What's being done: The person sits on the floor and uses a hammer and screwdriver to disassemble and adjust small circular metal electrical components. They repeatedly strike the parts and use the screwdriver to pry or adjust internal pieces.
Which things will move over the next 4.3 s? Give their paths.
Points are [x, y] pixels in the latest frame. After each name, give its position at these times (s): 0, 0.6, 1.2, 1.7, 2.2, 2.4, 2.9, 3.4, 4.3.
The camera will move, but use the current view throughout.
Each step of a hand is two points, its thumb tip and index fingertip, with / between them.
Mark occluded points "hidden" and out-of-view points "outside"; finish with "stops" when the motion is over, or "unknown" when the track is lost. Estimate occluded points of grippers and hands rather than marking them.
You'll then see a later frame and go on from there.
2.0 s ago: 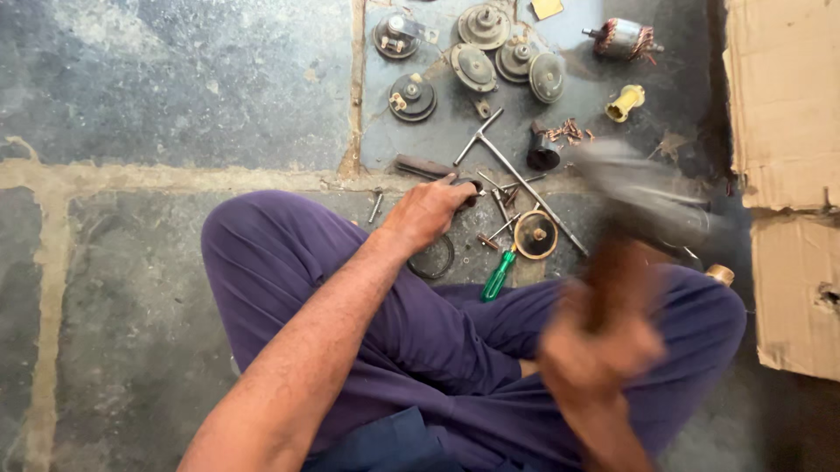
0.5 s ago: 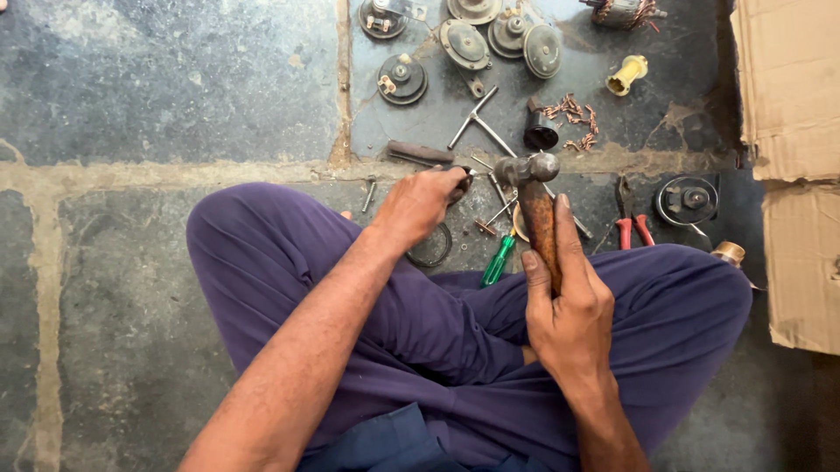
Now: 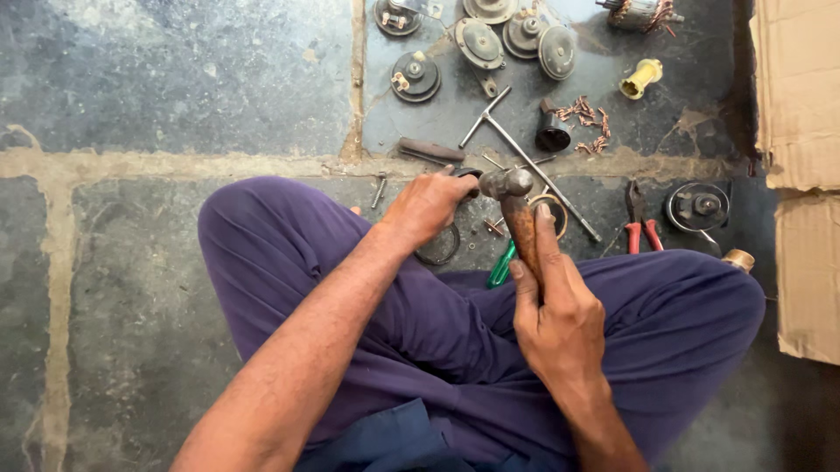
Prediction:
ball-peen hammer with wooden handle: [520, 226] [506, 239] [561, 232] [557, 230] [534, 222] [520, 224] [521, 234] [616, 223] [560, 126]
dark round metal housing: [466, 182] [462, 188] [465, 186] [466, 182] [470, 185] [467, 187] [466, 186] [465, 176] [447, 114]
thin metal punch: hidden hidden [481, 165] [486, 179] [481, 188] [478, 183] [470, 172] [462, 160] [452, 93]
left hand: [450, 193]/[474, 185] [448, 202]/[463, 197] [472, 186]/[472, 172] [472, 195]/[476, 181] [462, 196]/[478, 188] [457, 198]/[477, 187] [455, 201]/[475, 192] [462, 179]/[468, 171] [450, 114]/[445, 107]
right hand: [516, 265]/[542, 206] [501, 273]/[528, 218] [547, 266]/[591, 212] [542, 264]/[586, 211] [525, 258]/[558, 200] [517, 261]/[544, 204] [521, 268]/[552, 213] [594, 256]/[653, 206] [551, 160]/[586, 109]

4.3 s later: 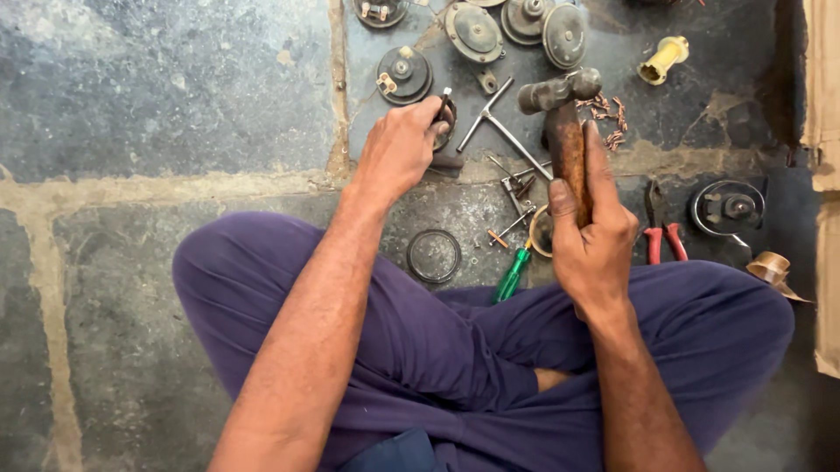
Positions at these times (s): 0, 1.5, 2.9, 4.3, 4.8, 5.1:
ball-peen hammer with wooden handle: [566, 144] [696, 115] [496, 148] [474, 155] [519, 158] [514, 162]
dark round metal housing: [440, 123] [437, 128] [434, 121] [421, 114] [430, 120] [431, 120]
thin metal punch: [445, 101] [451, 122] [442, 120] [438, 126] [432, 108] [433, 110]
left hand: [444, 124]/[438, 116] [426, 137]/[444, 119] [422, 134]/[437, 117] [417, 134]/[434, 126] [432, 129]/[427, 122] [432, 128]/[427, 119]
right hand: [555, 182]/[596, 125] [555, 188]/[609, 116] [492, 187]/[522, 118] [473, 192]/[502, 123] [513, 195]/[547, 134] [507, 196]/[542, 132]

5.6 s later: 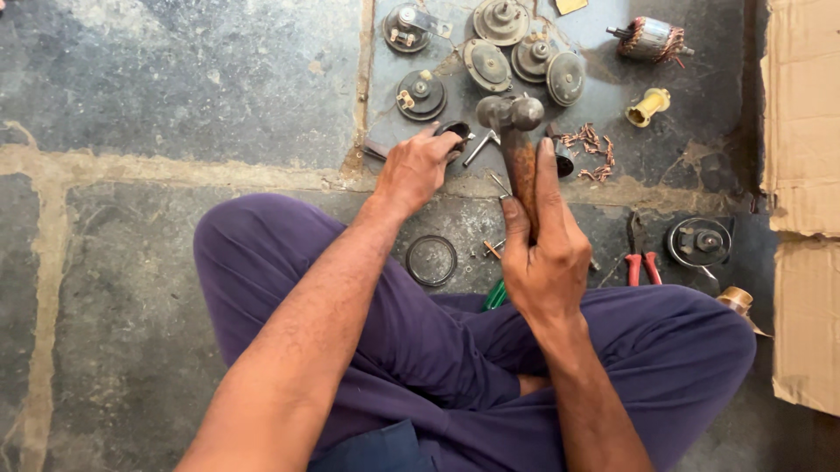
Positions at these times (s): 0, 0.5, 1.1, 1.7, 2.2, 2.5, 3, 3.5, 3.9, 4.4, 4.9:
ball-peen hammer with wooden handle: [521, 164] [518, 165] [527, 175] [509, 166] [762, 225] [513, 169] [532, 175] [513, 159] [669, 163] [536, 172] [529, 175]
thin metal punch: [466, 139] [468, 142] [459, 138] [460, 139] [465, 140] [463, 141] [448, 130] [458, 140] [459, 135] [451, 127] [454, 131]
right hand: [506, 200]/[544, 141] [510, 189]/[549, 132] [515, 210]/[553, 157] [496, 200]/[532, 142] [502, 207]/[537, 149] [498, 205]/[536, 148] [520, 203]/[560, 153] [497, 196]/[534, 140] [554, 213]/[605, 158] [520, 202]/[562, 151] [517, 201]/[556, 152]

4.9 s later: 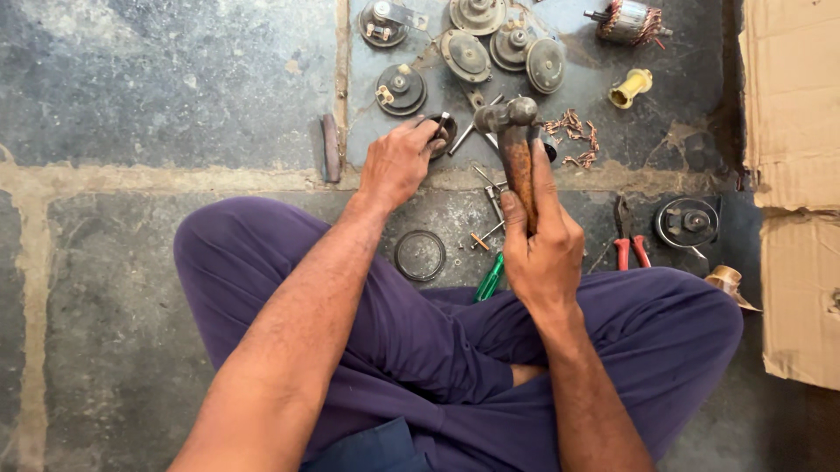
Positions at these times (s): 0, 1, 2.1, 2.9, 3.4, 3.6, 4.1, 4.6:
ball-peen hammer with wooden handle: [517, 164] [630, 174] [493, 163] [526, 155] [521, 158] [518, 159] [490, 161] [488, 161]
right hand: [506, 192]/[543, 139] [554, 213]/[644, 166] [483, 198]/[519, 139] [510, 185]/[554, 131] [509, 187]/[547, 135] [505, 189]/[542, 135] [484, 197]/[514, 138] [480, 198]/[510, 137]

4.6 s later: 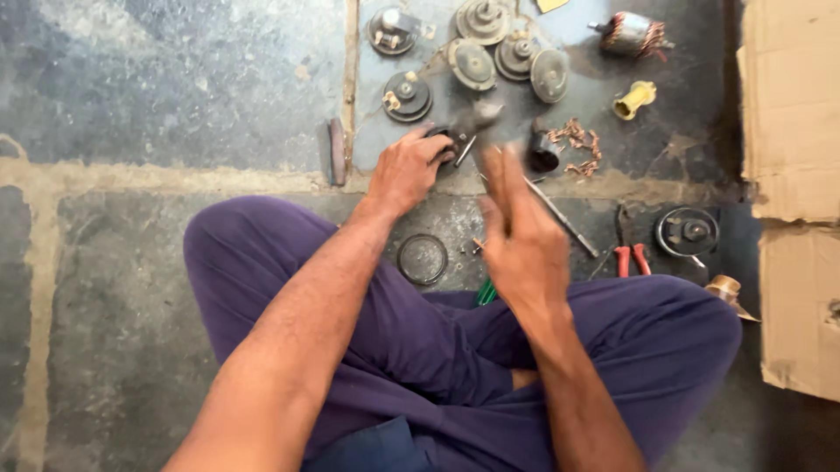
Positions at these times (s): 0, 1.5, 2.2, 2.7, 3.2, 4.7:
ball-peen hammer with wooden handle: [493, 163] [499, 162] [535, 160] [544, 159] [547, 158] [540, 157]
dark round metal housing: [442, 142] [446, 136] [446, 129] [457, 130] [451, 137] [449, 137]
thin metal punch: [457, 139] hidden [446, 128] [456, 99] [459, 113] [462, 109]
left hand: [449, 151]/[451, 137] [452, 148]/[452, 131] [447, 141]/[445, 128] [462, 121]/[459, 112] [462, 128]/[465, 114] [467, 130]/[466, 116]
right hand: [485, 199]/[516, 139] [493, 196]/[525, 139] [520, 189]/[562, 139] stops

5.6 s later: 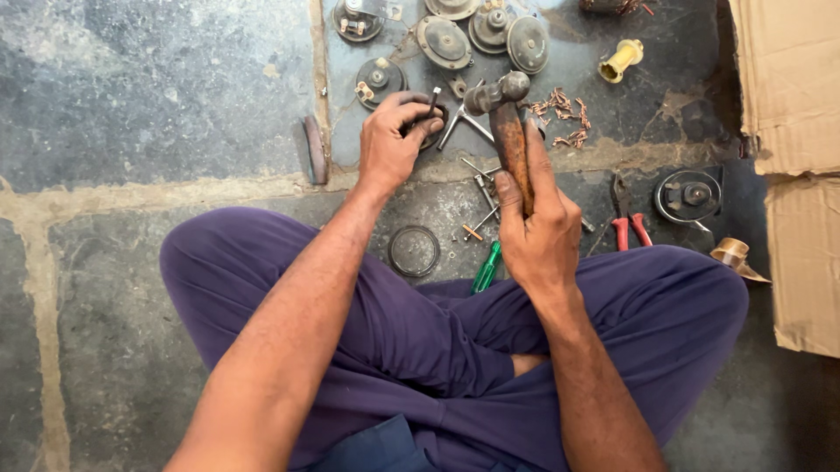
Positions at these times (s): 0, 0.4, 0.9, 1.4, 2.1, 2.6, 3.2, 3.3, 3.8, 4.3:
ball-peen hammer with wooden handle: [509, 142] [491, 138] [473, 144] [603, 102] [528, 125] [522, 125] [584, 126] [632, 147] [530, 133] [519, 136]
right hand: [499, 173]/[535, 120] [481, 173]/[516, 112] [474, 181]/[490, 120] [538, 158]/[613, 93] [516, 161]/[556, 102] [509, 157]/[552, 98] [535, 171]/[608, 113] [490, 170]/[531, 101] [517, 166]/[558, 110] [505, 166]/[546, 109]

